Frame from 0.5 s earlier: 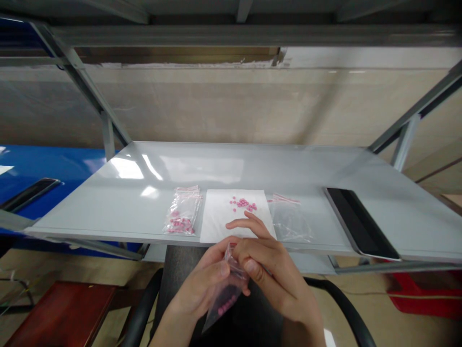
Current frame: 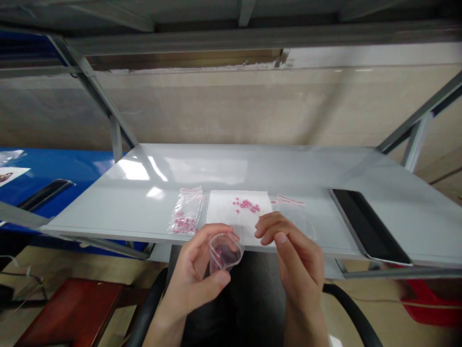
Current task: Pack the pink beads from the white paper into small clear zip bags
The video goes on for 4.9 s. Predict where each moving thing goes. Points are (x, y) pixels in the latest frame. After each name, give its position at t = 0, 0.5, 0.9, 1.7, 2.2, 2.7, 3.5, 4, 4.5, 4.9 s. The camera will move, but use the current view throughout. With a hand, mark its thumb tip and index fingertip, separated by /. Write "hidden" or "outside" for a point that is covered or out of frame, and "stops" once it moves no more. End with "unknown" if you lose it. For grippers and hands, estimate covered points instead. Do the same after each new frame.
small clear zip bag: (225, 254) (216, 204) (221, 203) (227, 201) (232, 200) (231, 202) (231, 199) (261, 242) (244, 301) (245, 310)
left hand: (228, 280)/(229, 232) (224, 209)/(224, 193) (228, 209)/(230, 193) (232, 206)/(232, 194) (229, 205)/(233, 198) (226, 206)/(232, 199) (230, 205)/(240, 186) (256, 247)/(261, 219) (239, 270)/(240, 285) (235, 291)/(233, 304)
right hand: (281, 235)/(265, 251) (243, 238)/(240, 254) (237, 241)/(234, 250) (234, 243)/(230, 251) (233, 244)/(230, 251) (234, 246)/(229, 251) (245, 225)/(244, 230) (261, 234)/(265, 241) (255, 287)/(250, 289) (255, 298)/(256, 300)

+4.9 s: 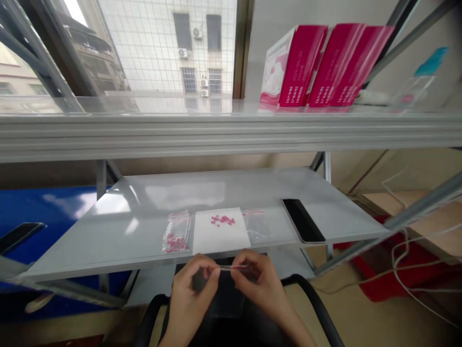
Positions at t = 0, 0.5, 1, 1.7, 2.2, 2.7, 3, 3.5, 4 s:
small clear zip bag: (227, 288) (234, 288) (249, 272) (260, 226) (256, 224) stops
small clear zip bag: (177, 232) (177, 232) (177, 232) (177, 232) (177, 232) (178, 233) (197, 238) (211, 257) (224, 272)
left hand: (218, 270)/(218, 280) (221, 266)/(218, 280) (244, 250)/(245, 261) (196, 232)/(193, 245) (172, 244)/(174, 230) (166, 236)/(171, 232) (173, 248)/(184, 247) (193, 253)/(184, 238) (195, 256)/(195, 252)
right hand: (231, 272)/(232, 274) (238, 262)/(240, 268) (256, 252)/(253, 260) (269, 205)/(268, 202) (186, 249)/(174, 237) (188, 242)/(181, 242) (209, 222)/(201, 233) (220, 247)/(222, 262) (219, 267)/(226, 272)

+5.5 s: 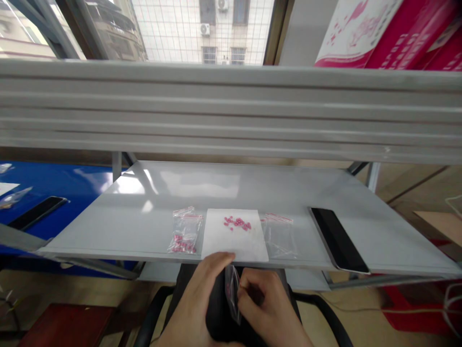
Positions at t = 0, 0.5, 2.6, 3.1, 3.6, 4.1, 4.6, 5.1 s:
small clear zip bag: (232, 292) (236, 289) hidden hidden (223, 283) (221, 281) (222, 264) (229, 264)
left hand: (240, 331)/(233, 266) (244, 309)/(239, 263) unknown
right hand: (241, 297)/(249, 306) (243, 283)/(253, 297) (240, 294)/(235, 299) (235, 291)/(230, 294) (258, 301)/(244, 294) (236, 273)/(221, 255) (261, 283)/(249, 270) (224, 295)/(215, 257)

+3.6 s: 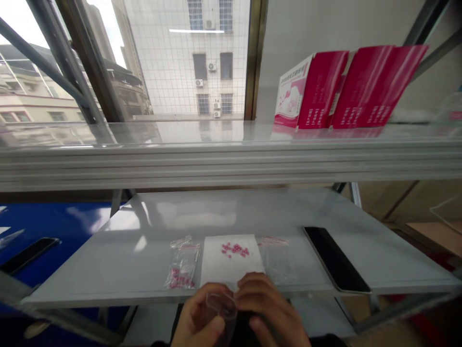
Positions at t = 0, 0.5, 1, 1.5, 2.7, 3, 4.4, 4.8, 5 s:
small clear zip bag: (222, 310) (218, 304) (219, 289) (227, 291) (235, 275) (233, 281) (227, 285) (233, 289) (231, 288)
left hand: (217, 321)/(225, 292) (225, 336)/(222, 286) (228, 310)/(221, 271) (238, 300)/(233, 275) (211, 273)/(217, 273) (211, 269)/(212, 268) (238, 296)/(236, 259) stops
right hand: (252, 318)/(239, 312) (236, 305)/(219, 285) (256, 303)/(244, 289) (224, 327)/(213, 285) (243, 283)/(232, 281) (247, 282)/(235, 284) (240, 284)/(233, 296) (249, 282)/(234, 289) (250, 285)/(233, 291)

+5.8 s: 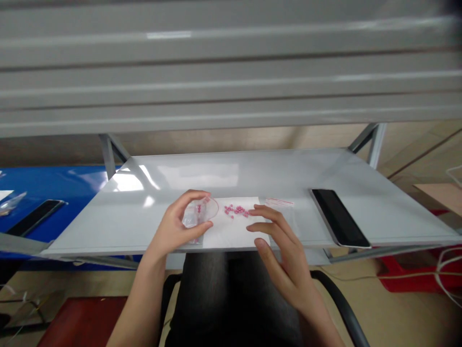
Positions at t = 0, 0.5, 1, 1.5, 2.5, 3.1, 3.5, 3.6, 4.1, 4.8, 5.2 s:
small clear zip bag: (202, 211) (213, 205) (213, 206) (215, 204) (246, 256) (255, 263) (257, 262) (258, 260) (261, 253) (288, 220) (285, 219)
left hand: (213, 219)/(212, 197) (218, 214)/(222, 201) (218, 213)/(224, 198) (218, 210)/(225, 197) (244, 234)/(247, 232) (258, 244)/(262, 254) (255, 242)/(259, 251) (256, 242)/(259, 251) (256, 235)/(259, 242) (282, 234)/(277, 211) (288, 250)/(288, 222)
right hand: (258, 239)/(248, 232) (236, 232)/(230, 227) (232, 232)/(228, 225) (232, 233)/(227, 225) (250, 243)/(249, 247) (264, 248)/(266, 252) (266, 247)/(268, 251) (268, 247)/(270, 252) (279, 242)/(282, 248) (303, 202)/(293, 203) (303, 202)/(299, 196)

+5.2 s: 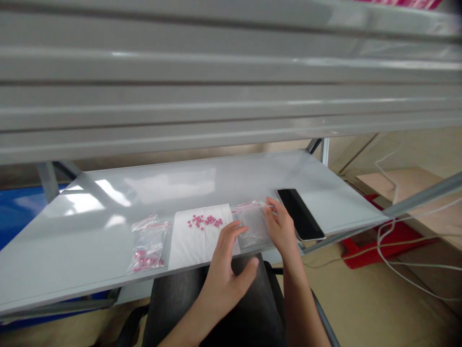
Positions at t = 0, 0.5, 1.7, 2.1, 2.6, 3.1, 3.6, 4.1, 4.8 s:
small clear zip bag: (149, 245) (149, 245) (149, 245) (149, 245) (147, 249) (173, 291) (182, 275) (191, 276) (200, 285)
left hand: (251, 257)/(249, 229) (262, 280)/(253, 235) (261, 266)/(243, 224) (182, 267)/(171, 248) (139, 260)/(145, 254) (139, 286)/(158, 284) (153, 270)/(162, 259) (163, 273)/(161, 258) (207, 293)/(187, 331)
right hand: (265, 205)/(264, 199) (262, 213)/(262, 200) (263, 221)/(262, 204) (205, 264)/(188, 247) (159, 279)/(145, 270) (191, 242)/(182, 252) (200, 264)/(201, 270) (211, 267)/(213, 272) (187, 332)/(201, 315)

